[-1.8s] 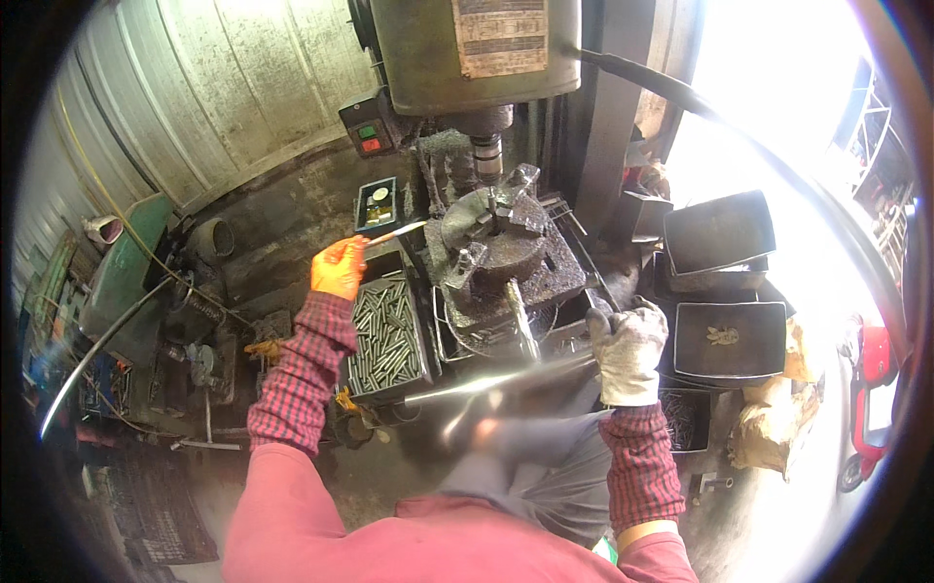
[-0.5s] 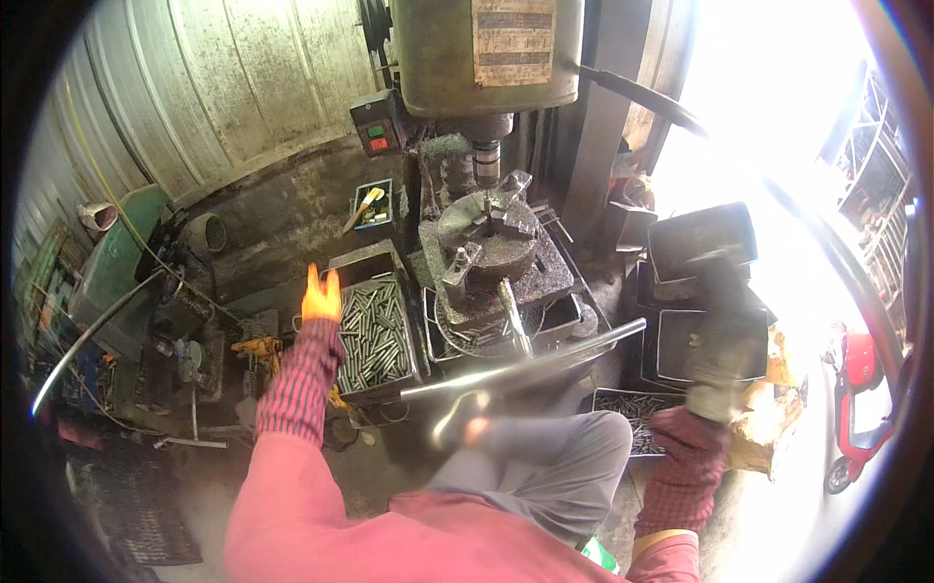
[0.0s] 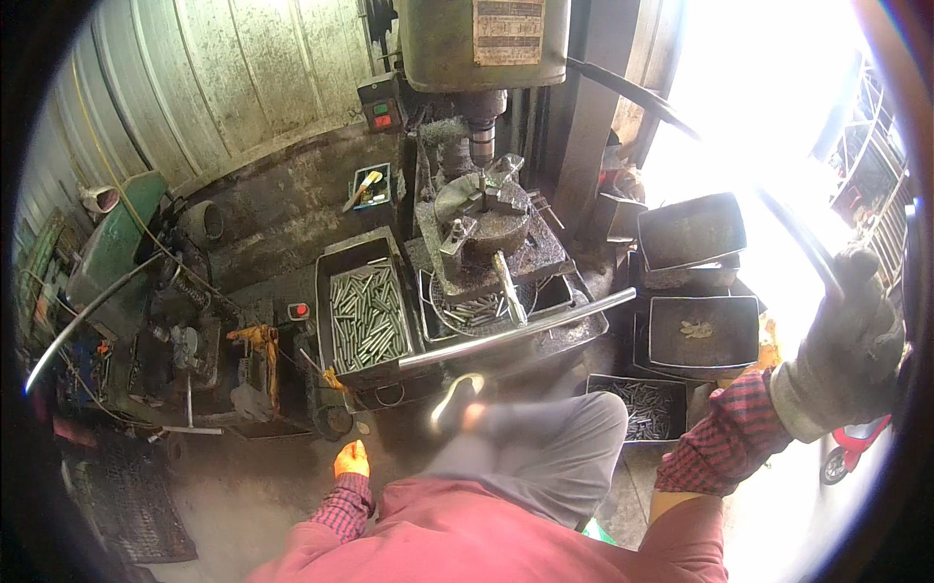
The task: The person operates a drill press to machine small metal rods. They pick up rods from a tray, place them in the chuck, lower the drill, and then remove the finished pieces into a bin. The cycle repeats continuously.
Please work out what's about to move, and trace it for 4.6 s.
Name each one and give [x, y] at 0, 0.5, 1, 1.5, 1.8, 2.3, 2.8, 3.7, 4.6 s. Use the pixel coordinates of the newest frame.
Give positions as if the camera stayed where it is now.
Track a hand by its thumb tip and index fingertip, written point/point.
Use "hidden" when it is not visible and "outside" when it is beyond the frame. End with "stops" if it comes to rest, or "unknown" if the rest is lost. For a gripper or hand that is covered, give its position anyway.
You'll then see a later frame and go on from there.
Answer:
long drill press feed lever: [737, 163] [723, 186] [708, 188] [701, 199] [695, 204] [688, 208] [687, 212] [693, 201] [701, 189]
left hand: [359, 442]/[359, 447] [358, 474]/[354, 481] [360, 467]/[357, 475] [356, 469]/[352, 476] [357, 468]/[353, 475] [356, 468]/[351, 476] [353, 467]/[349, 476] [358, 467]/[353, 476] [362, 467]/[359, 475]
right hand: [858, 253]/[861, 299] [872, 400]/[841, 368] [852, 388]/[830, 353] [832, 406]/[812, 374] [791, 330]/[797, 362] [781, 332]/[786, 370] [767, 330]/[777, 367] [794, 323]/[786, 362] [808, 316]/[800, 346]

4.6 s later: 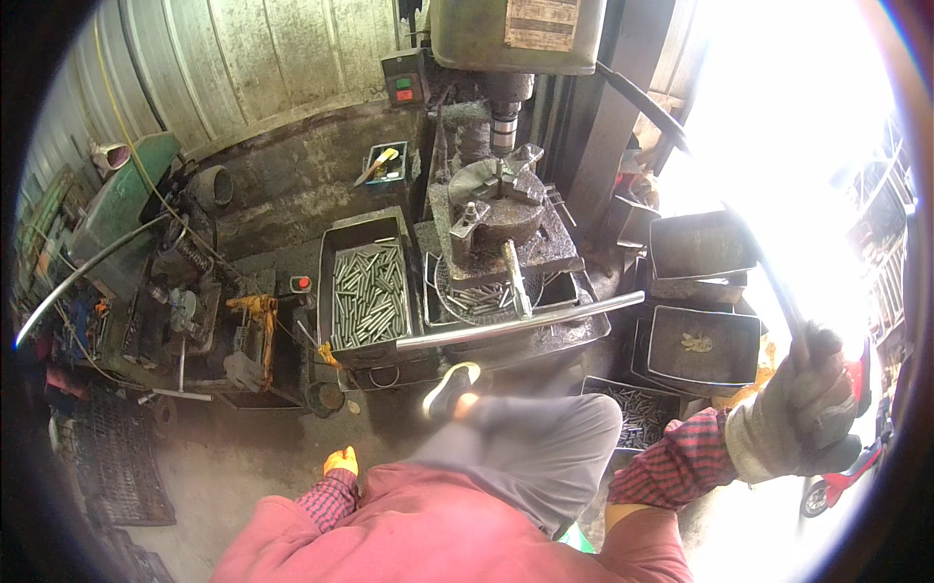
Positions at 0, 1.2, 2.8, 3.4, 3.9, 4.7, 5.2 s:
long drill press feed lever: [722, 197] [734, 152] [818, 195] [814, 191] [745, 132] stops
steel T-handle chuck wrench: [524, 324] [524, 324] [524, 324] [524, 324] [524, 324] [517, 328] [545, 298]
yellow air blow gun: [324, 351] [324, 351] [373, 253] [447, 209] [324, 349] stops
left hand: [349, 446]/[345, 454] [359, 432]/[354, 440] [369, 278]/[358, 255] [455, 221]/[433, 217] [329, 349]/[307, 339] [476, 360]/[473, 322] [496, 188]/[482, 177]
right hand: [818, 338]/[806, 368] [869, 317]/[886, 329] unknown

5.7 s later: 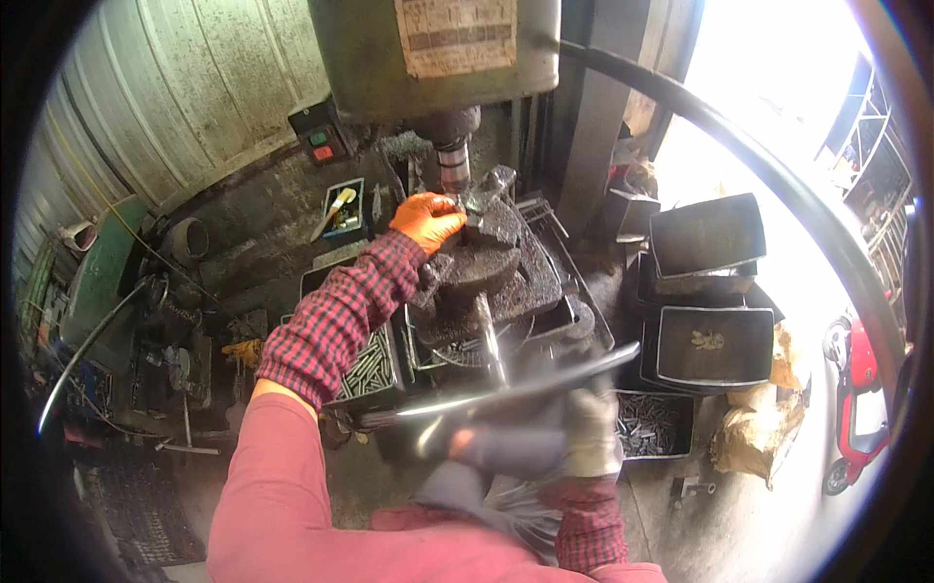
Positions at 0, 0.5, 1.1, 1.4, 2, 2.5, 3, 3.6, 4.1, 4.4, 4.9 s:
yellow air blow gun: [309, 407] [309, 407] [309, 407] [309, 407] [309, 407] [309, 407] [309, 407] [305, 401] [309, 422] [330, 448] [343, 455]
small metal rod: [460, 208] [415, 203] [344, 361] [382, 401] [406, 406] [365, 358] hidden hidden hidden hidden hidden
metal tray of rods: [365, 350] [365, 350] [365, 350] [365, 350] [365, 350] [365, 350] [365, 350] [346, 332] [350, 351] [360, 360] [361, 372]
left hand: [461, 220]/[456, 216] [410, 199]/[412, 197] [339, 353]/[339, 353] [368, 402]/[374, 397] [399, 396]/[404, 398] [372, 362]/[367, 356] [353, 420]/[331, 437] [325, 396]/[324, 403] [333, 420]/[332, 427] [351, 446]/[353, 451] [365, 465]/[359, 459]
right hand: [493, 425]/[516, 361] [564, 435]/[575, 393] [602, 481]/[621, 444] [602, 498]/[624, 462] [584, 498]/[609, 462] [599, 497]/[612, 469] [525, 469]/[538, 442] [380, 377]/[383, 392] [383, 415]/[387, 410] [402, 434]/[400, 436] [409, 436]/[409, 451]

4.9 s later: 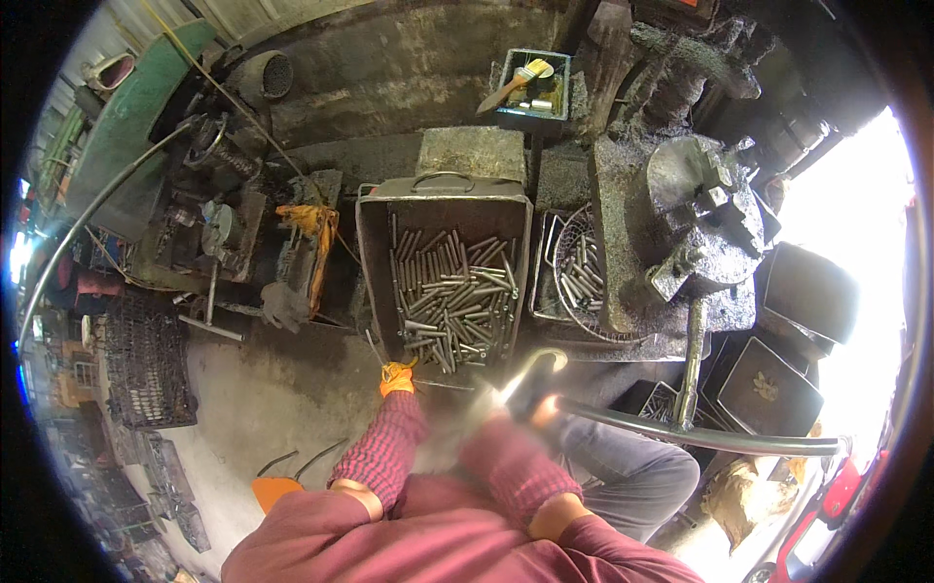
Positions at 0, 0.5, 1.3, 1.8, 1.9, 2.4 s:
yellow air blow gun: [390, 370] [384, 366] [387, 363] [383, 330] [383, 331] [385, 339]
metal tray of rods: [445, 283] [451, 277] [450, 279] [462, 264] [459, 264] [454, 255]
left hand: [405, 379]/[401, 370] [400, 367]/[396, 362] [407, 370]/[402, 365] [401, 336]/[389, 321] [403, 335]/[391, 321] [399, 333]/[357, 300]
right hand: [475, 373]/[465, 385] [480, 373]/[464, 369] [477, 374]/[464, 370] [451, 363]/[452, 356] [452, 362]/[457, 354] [486, 347]/[475, 346]

